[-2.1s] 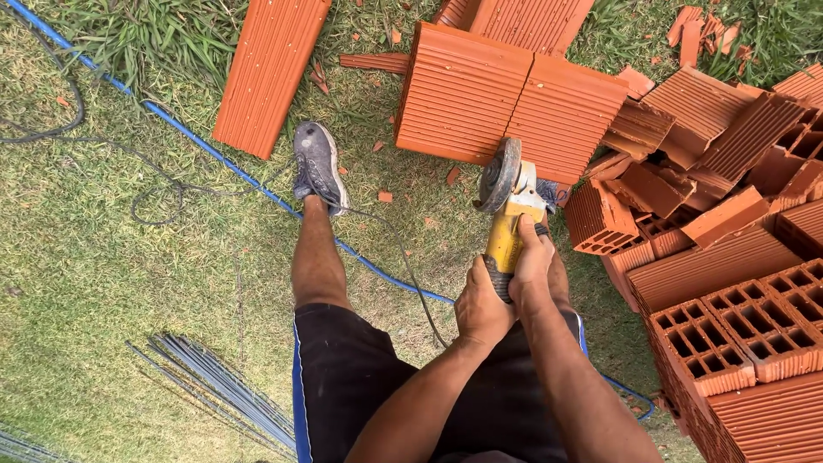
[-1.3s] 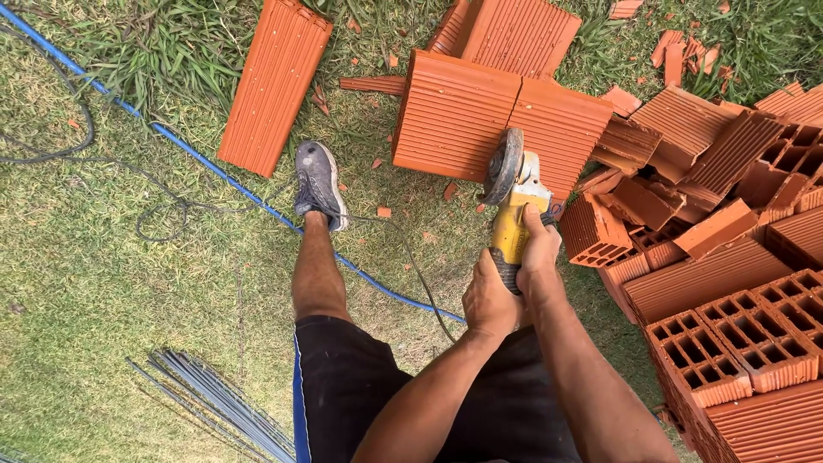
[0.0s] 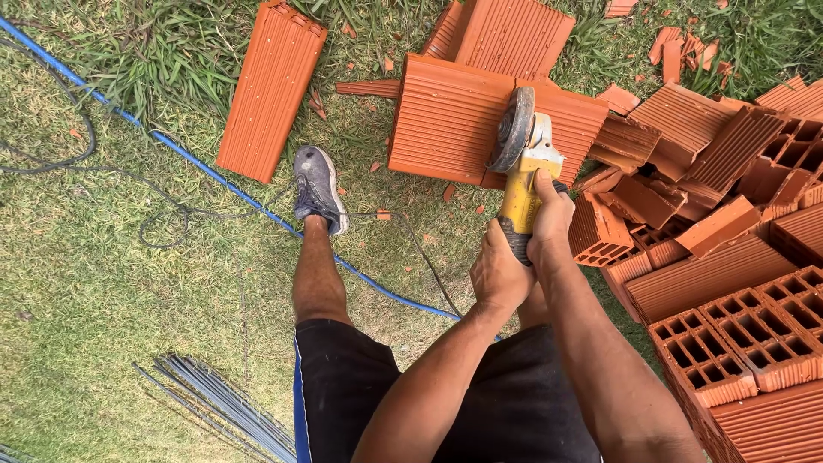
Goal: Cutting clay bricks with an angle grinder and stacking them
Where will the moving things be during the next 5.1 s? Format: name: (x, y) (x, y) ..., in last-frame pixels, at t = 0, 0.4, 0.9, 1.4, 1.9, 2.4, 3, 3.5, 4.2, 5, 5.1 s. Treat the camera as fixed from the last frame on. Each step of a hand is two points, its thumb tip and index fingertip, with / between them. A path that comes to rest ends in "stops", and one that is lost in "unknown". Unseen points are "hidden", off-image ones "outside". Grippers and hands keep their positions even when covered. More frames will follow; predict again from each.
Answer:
yellow angle grinder: (529, 174) (533, 156) (537, 143) (537, 144) (523, 187) (508, 225) (487, 246) (358, 178) (13, 208) (185, 67) (188, 74)
left hand: (528, 252)/(494, 220) (536, 233)/(498, 206) (543, 221)/(502, 196) (543, 223)/(501, 198) (524, 267)/(488, 238) (510, 297)/(477, 270) (488, 333)/(453, 295) (341, 303)/(318, 257) (51, 287)/(4, 280) (182, 133)/(144, 99) (172, 118)/(126, 96)
right hand: (528, 163)/(527, 188) (538, 148)/(537, 171) (544, 134)/(542, 155) (539, 134)/(541, 154) (513, 181)/(521, 199) (504, 220)/(510, 237) (490, 254)/(491, 272) (317, 217)/(334, 196) (353, 247)/(367, 214) (529, 275)/(535, 266) (540, 252)/(547, 238)

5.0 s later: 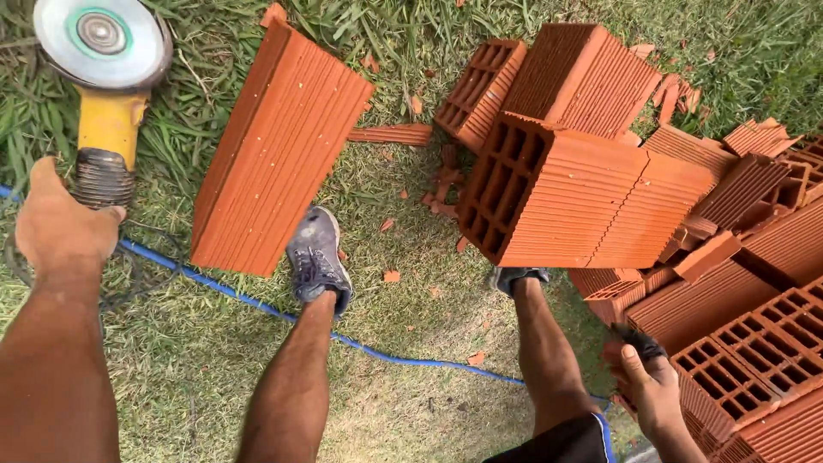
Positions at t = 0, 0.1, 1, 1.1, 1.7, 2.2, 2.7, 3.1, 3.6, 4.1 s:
yellow angle grinder: (109, 105) (125, 120) (265, 112) stops
half hollow clay brick: (559, 195) (559, 195) (519, 186) (521, 182) (520, 192) (592, 249) (568, 190) (585, 188) (589, 186) outside
half hollow clay brick: (656, 210) (656, 210) (630, 201) (627, 200) (627, 203) (687, 260) (660, 206) (673, 203) (675, 202) outside
left hand: (123, 212)/(48, 164) (117, 196)/(22, 167) (532, 152)/(480, 146) (532, 150)/(479, 143) (550, 148)/(460, 153) (651, 232)/(582, 189) (605, 164)/(558, 140) (613, 172)/(567, 143) (619, 167)/(576, 142) outside/(778, 309)
right hand: (627, 349)/(619, 332) (652, 328)/(645, 308) (647, 179)/(630, 199) (641, 181)/(626, 203) (646, 192)/(633, 204) (678, 242)/(657, 251) (658, 190)/(641, 201) (668, 185)/(654, 200) (672, 181)/(657, 199) outside

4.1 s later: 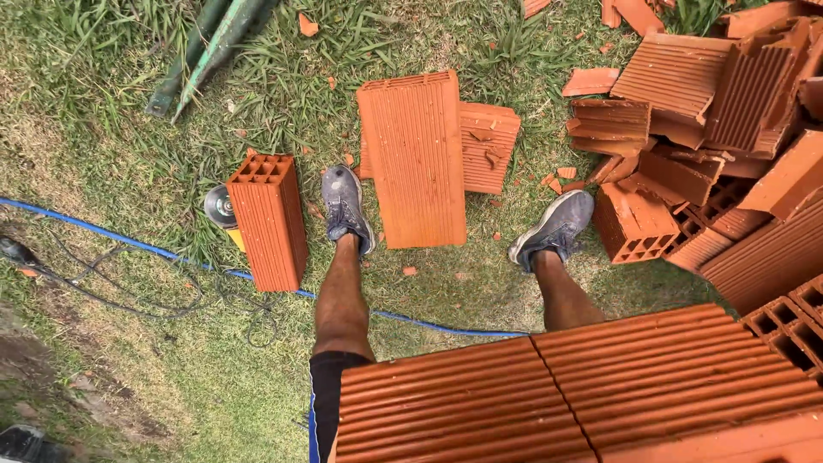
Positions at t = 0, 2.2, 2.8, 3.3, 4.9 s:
half hollow clay brick: (450, 405) (399, 372) (539, 400) (527, 400) (527, 400)
half hollow clay brick: (669, 386) outside (488, 427) (500, 411) (500, 411)
left hand: (392, 367)/(357, 312) (405, 428)/(401, 389) (531, 423)/(557, 401) outside/(511, 445) outside
right hand: (798, 453)/(787, 441) outside (497, 436)/(492, 447) (509, 459)/(499, 451) (388, 374)/(392, 358)

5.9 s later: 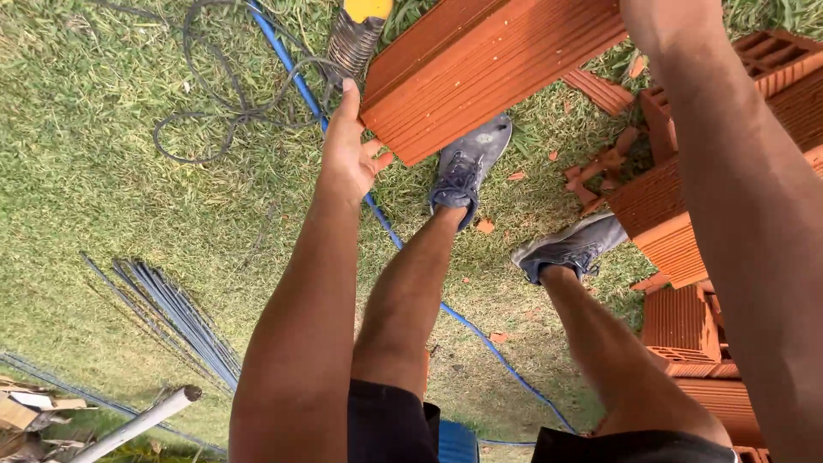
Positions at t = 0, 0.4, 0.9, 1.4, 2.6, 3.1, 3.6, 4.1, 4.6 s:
yellow angle grinder: (366, 10) (366, 10) (366, 10) (366, 10) (366, 10) (366, 10) (374, 6) (435, 7) outside
whole ribbed clay brick: (489, 64) (483, 46) (508, 128) outside outside outside (821, 216) (803, 207) (803, 207)
left hand: (342, 80)/(353, 95) (343, 95)/(349, 105) (347, 183)/(344, 177) outside/(814, 297) outside outside/(734, 140) (404, 37)/outside (461, 70)/(427, 74) outside
right hand: outside outside (705, 172)/(694, 89) outside outside unknown

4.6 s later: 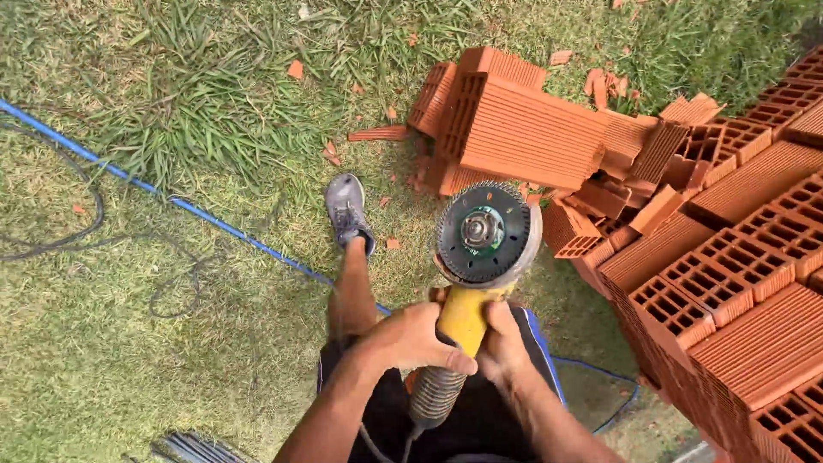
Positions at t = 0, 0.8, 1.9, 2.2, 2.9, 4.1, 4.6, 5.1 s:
yellow angle grinder: (468, 302) (634, 269) (572, 241) (583, 240) (581, 242) (518, 249) stops
left hand: (468, 369)/(454, 323) (642, 301)/(581, 285) (580, 276)/(530, 272) (590, 271)/(546, 270) (582, 271)/(554, 281) (525, 272)/(506, 278) stops
right hand: (472, 301)/(451, 290) (640, 262)/(619, 265) (587, 234)/(553, 231) (583, 238)/(571, 250) (582, 236)/(574, 254) (521, 259)/(516, 271) stops

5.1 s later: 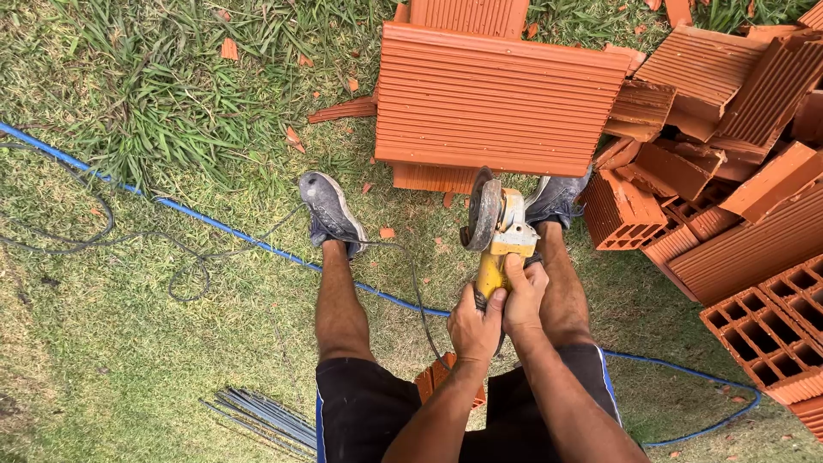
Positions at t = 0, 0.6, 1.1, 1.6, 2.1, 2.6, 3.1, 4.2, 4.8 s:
yellow angle grinder: (496, 250) (497, 247) (498, 245) (500, 239) (500, 235) (500, 231) (505, 224) (519, 191) (520, 190)
left hand: (499, 287)/(483, 286) (502, 285)/(484, 284) (502, 283)/(485, 283) (504, 277)/(487, 278) (505, 274)/(486, 274) (506, 270)/(490, 274) (512, 265)/(495, 273) (529, 232)/(509, 252) (531, 229)/(512, 251)
right hand: (518, 259)/(517, 273) (516, 256)/(517, 273) (518, 254)/(519, 271) (518, 247)/(521, 269) (519, 241)/(522, 263) (520, 238)/(522, 259) (524, 233)/(525, 253) (534, 197)/(533, 222) (534, 193)/(532, 217)

